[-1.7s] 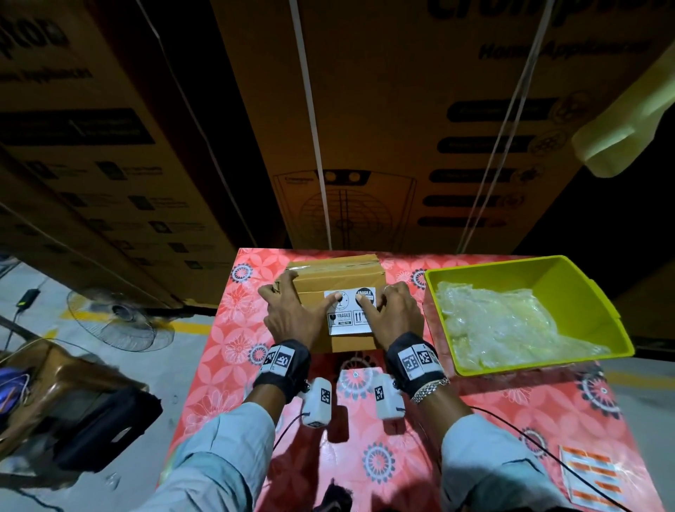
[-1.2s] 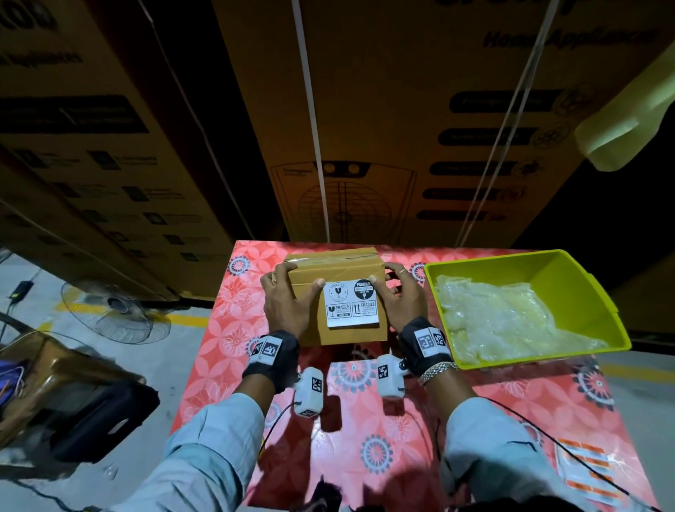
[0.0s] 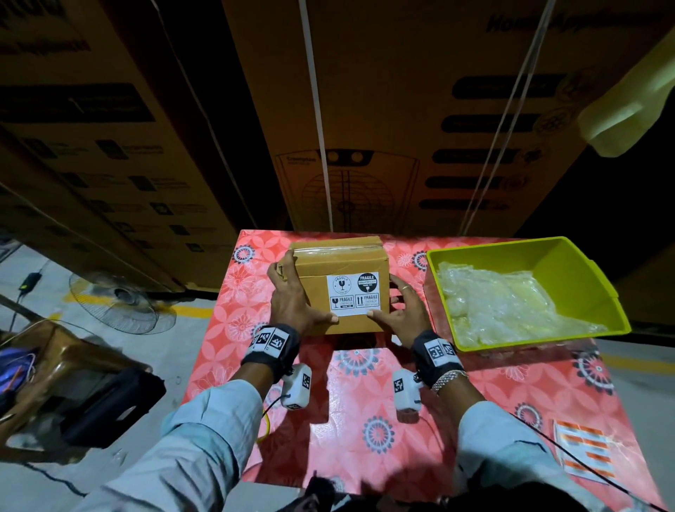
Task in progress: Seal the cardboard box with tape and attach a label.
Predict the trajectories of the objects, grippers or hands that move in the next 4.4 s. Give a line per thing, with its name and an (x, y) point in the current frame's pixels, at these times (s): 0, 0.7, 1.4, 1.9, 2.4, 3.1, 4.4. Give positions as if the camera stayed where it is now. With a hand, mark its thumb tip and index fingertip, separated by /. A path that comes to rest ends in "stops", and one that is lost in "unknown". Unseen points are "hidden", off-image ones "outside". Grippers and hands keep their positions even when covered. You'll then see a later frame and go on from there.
small brown cardboard box: (341, 284) (340, 280) (340, 280) (341, 279) (337, 279) (339, 285) (335, 313)
white fragile label: (353, 293) (353, 287) (352, 287) (353, 282) (351, 285) (355, 297) (350, 353)
left hand: (340, 323)/(296, 250) (337, 305)/(296, 249) (350, 302)/(295, 248) (338, 311)/(297, 242) (342, 294)/(299, 248) (340, 325)/(297, 260) (294, 380)/(287, 329)
right hand: (367, 312)/(385, 276) (369, 267)/(386, 233) (363, 266)/(382, 243) (363, 300)/(391, 238) (343, 265)/(375, 242) (374, 314)/(388, 250) (381, 381)/(385, 340)

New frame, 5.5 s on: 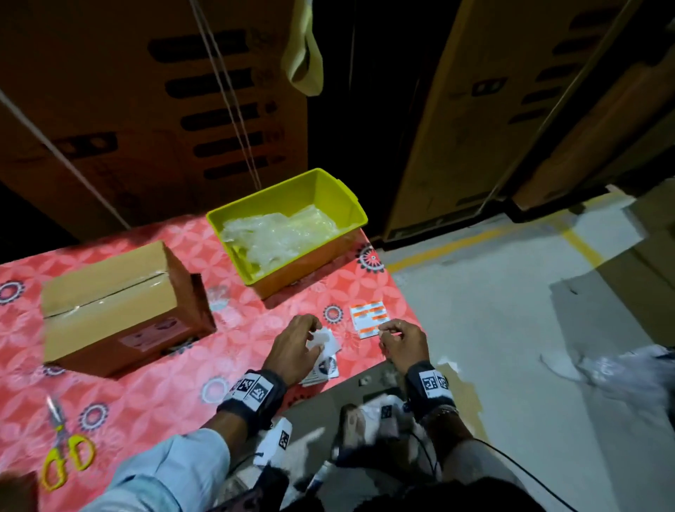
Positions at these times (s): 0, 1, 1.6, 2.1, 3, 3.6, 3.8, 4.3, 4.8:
white label backing sheet: (322, 355) (311, 345) stops
left hand: (316, 348)/(318, 331) (358, 339)/(366, 335) (356, 343)/(364, 332) (360, 335)/(363, 333) (361, 335)/(361, 334) (360, 334)/(359, 320) (358, 334)/(359, 324) (364, 330)/(360, 326) (364, 331)/(360, 324)

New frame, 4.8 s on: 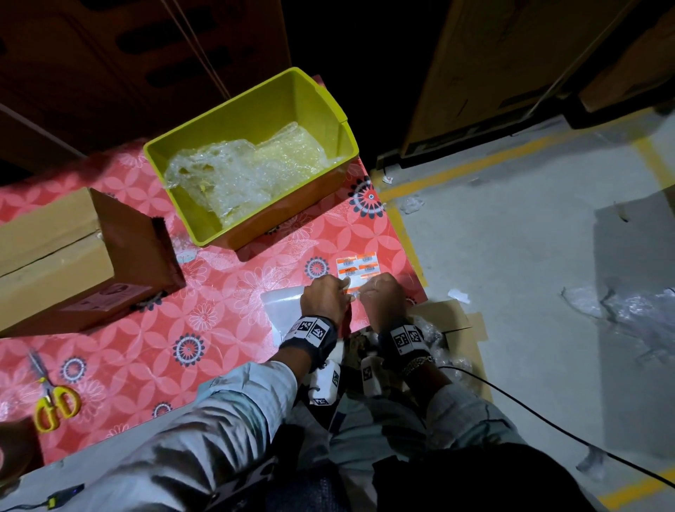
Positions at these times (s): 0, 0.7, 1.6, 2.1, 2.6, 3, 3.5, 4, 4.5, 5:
small orange and white sticker: (356, 292) (351, 264) (347, 264) (243, 272) (51, 298) (20, 295) (25, 294) (31, 296) (40, 291) (42, 292)
left hand: (350, 291)/(346, 281) (344, 290)/(341, 256) (331, 264)/(332, 258) (242, 273)/(241, 282) (50, 302)/(49, 315) (22, 297)/(27, 305) (25, 294)/(4, 301) (34, 296)/(15, 295) (26, 290)/(30, 290) (30, 294)/(33, 289)
right hand: (365, 295)/(364, 295) (358, 271)/(356, 272) (364, 267)/(363, 263) (256, 264)/(252, 264) (79, 288)/(65, 290) (49, 284)/(32, 289) (54, 282)/(43, 292) (54, 286)/(54, 287) (55, 272)/(82, 272) (50, 273)/(82, 274)

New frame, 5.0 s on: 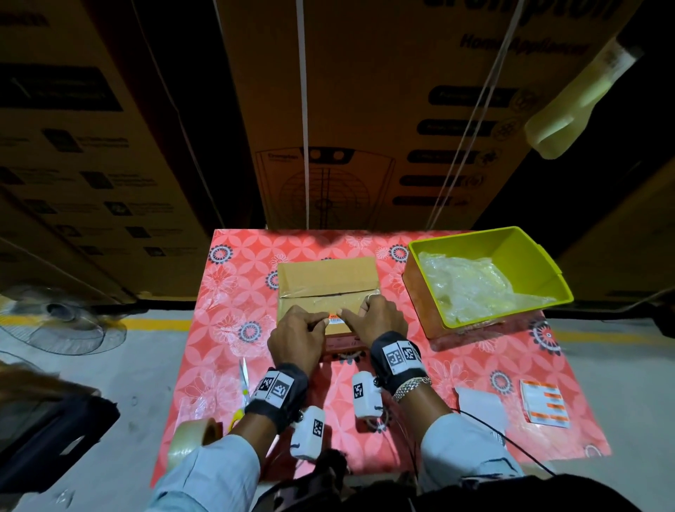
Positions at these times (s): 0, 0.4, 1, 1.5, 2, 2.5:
small brown cardboard box: (329, 299) (329, 299) (331, 303) (329, 297) (331, 263) (334, 265)
white fragile label: (346, 342) (346, 342) (346, 342) (342, 333) (344, 294) (347, 294)
small orange and white sticker: (335, 319) (334, 319) (334, 319) (331, 308) (332, 268) (333, 269)
left hand: (326, 317)/(325, 315) (315, 319)/(319, 315) (313, 325)/(300, 306) (290, 332)/(291, 289) (298, 293)/(295, 255) (304, 302)/(298, 256)
right hand: (342, 307)/(364, 316) (346, 315)/(365, 321) (365, 305)/(379, 308) (362, 328)/(370, 292) (362, 288)/(370, 259) (369, 293)/(370, 258)

